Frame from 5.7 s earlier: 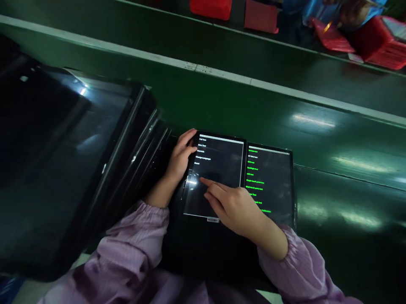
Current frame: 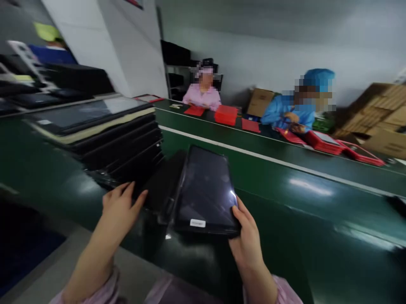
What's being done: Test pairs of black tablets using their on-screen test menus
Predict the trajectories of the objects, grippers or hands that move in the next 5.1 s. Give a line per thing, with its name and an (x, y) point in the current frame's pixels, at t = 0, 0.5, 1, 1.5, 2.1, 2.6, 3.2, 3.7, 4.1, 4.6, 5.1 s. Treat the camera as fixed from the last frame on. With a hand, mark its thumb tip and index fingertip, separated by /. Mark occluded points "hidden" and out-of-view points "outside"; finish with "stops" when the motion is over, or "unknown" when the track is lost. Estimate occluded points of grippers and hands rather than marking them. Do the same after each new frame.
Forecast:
black tablet: (162, 187) (165, 191) (195, 211) (216, 222) (211, 224) (221, 224) (207, 216) (218, 206) (216, 204) stops
black tablet: (206, 191) (196, 186) (230, 217) (255, 229) (280, 241) (281, 240) (272, 237) (260, 225) (260, 213) stops
left hand: (144, 186)/(142, 185) (151, 195)/(157, 197) (203, 207)/(205, 202) (201, 207)/(198, 208) (237, 202)/(232, 185) (240, 197)/(240, 192) (194, 207)/(189, 197) (203, 200)/(201, 196) (208, 202)/(201, 189) (208, 183)/(203, 178) (203, 209)/(197, 191)
right hand: (232, 202)/(228, 191) (218, 192)/(220, 186) (246, 214)/(238, 213) unknown

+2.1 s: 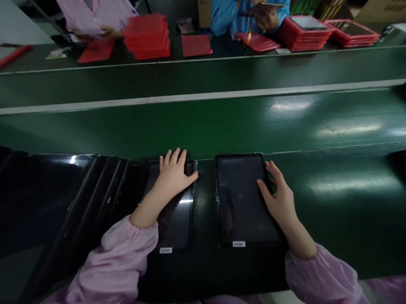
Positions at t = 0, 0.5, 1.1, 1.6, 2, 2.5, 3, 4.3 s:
black tablet: (170, 207) (173, 209) (156, 206) (166, 188) (169, 184) (167, 183) (168, 182) (166, 180)
black tablet: (246, 200) (247, 200) (234, 201) (220, 191) (213, 181) stops
left hand: (196, 170)/(186, 150) (193, 164)/(197, 156) (119, 214)/(120, 196) (133, 196)/(137, 186) (150, 190)/(141, 174) (135, 168)/(134, 160) (143, 203)/(134, 181) (142, 201)/(132, 177)
right hand: (258, 178)/(266, 158) (261, 178)/(271, 158) (251, 176)/(271, 153) (242, 163)/(247, 149) (240, 160)/(243, 160) (235, 172)/(240, 180) (232, 198)/(237, 216) (225, 218)/(232, 238)

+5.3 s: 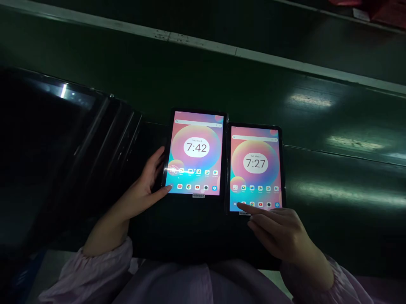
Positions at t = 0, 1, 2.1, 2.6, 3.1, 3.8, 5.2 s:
left hand: (173, 182)/(162, 144) (172, 180)/(160, 146) (167, 159)/(160, 143) (173, 156)/(163, 144) (169, 157)/(163, 144) (168, 148)/(164, 136) (178, 154)/(175, 131)
right hand: (251, 215)/(239, 219) (265, 193)/(264, 213) (282, 166)/(266, 171) (261, 180)/(245, 179) (289, 165)/(273, 178) (276, 162)/(263, 172) (195, 160)/(191, 156)

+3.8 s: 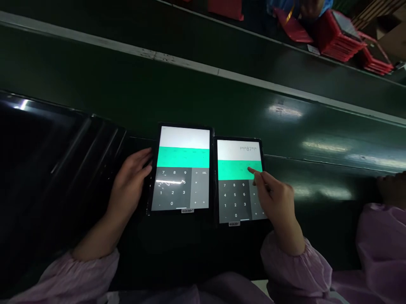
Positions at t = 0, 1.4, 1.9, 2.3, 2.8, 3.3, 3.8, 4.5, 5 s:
left hand: (155, 163)/(150, 150) (165, 168)/(161, 145) (161, 166)/(160, 145) (160, 163)/(157, 144) (161, 146)/(157, 129) (164, 141)/(158, 125) (161, 141)/(157, 125) (165, 143)/(159, 124) (162, 140)/(158, 123)
right hand: (257, 172)/(248, 181) (183, 174)/(179, 169) (202, 162)/(198, 168) (222, 160)/(215, 161) (261, 161)/(252, 178) (274, 172)/(264, 187) (239, 183)/(226, 181) (255, 173)/(246, 181) (248, 156)/(239, 157)

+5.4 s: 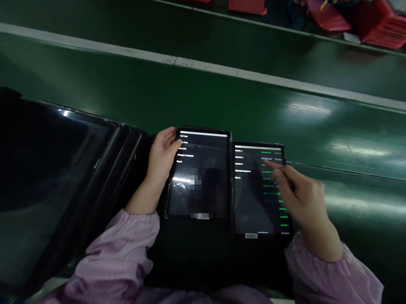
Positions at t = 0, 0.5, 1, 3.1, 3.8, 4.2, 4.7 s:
black tablet: (199, 174) (198, 174) (198, 174) (364, 215) stops
black tablet: hidden hidden hidden (101, 240) (58, 212) (156, 225) (214, 187)
black tablet: (44, 186) (44, 186) (44, 186) (105, 182) (112, 194) (208, 204) (272, 210)
left hand: (180, 139)/(175, 128) (177, 142)/(174, 127) (180, 152)/(174, 128) outside/(17, 227) (26, 227)/(39, 224) (153, 240)/(143, 223) (198, 188)/(195, 166)
right hand: (275, 169)/(262, 168) (261, 179)/(248, 175) (282, 178)/(269, 181) (100, 219)/(117, 189) (124, 236)/(146, 195) unknown

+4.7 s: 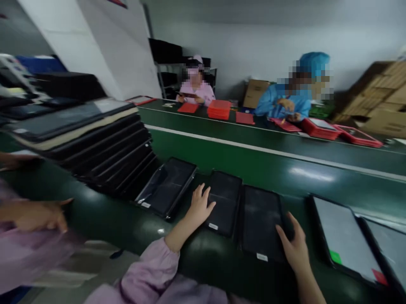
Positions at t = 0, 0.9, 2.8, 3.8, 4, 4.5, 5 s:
black tablet: (221, 203) (204, 208) (215, 196) (209, 192) (210, 191) (206, 195) (209, 192)
black tablet: (263, 223) (259, 228) (252, 208) (250, 199) stops
left hand: (211, 200)/(210, 187) (226, 191)/(224, 178) (207, 183)/(202, 174) (204, 174)/(197, 171) (205, 182)/(193, 179) (195, 193)/(186, 185) (204, 203)/(189, 182)
right hand: (276, 223)/(283, 210) (277, 217)/(283, 208) (274, 207)/(272, 202) (270, 207)/(272, 218) (266, 216)/(268, 229) (261, 221)/(264, 237) (263, 213)/(265, 224)

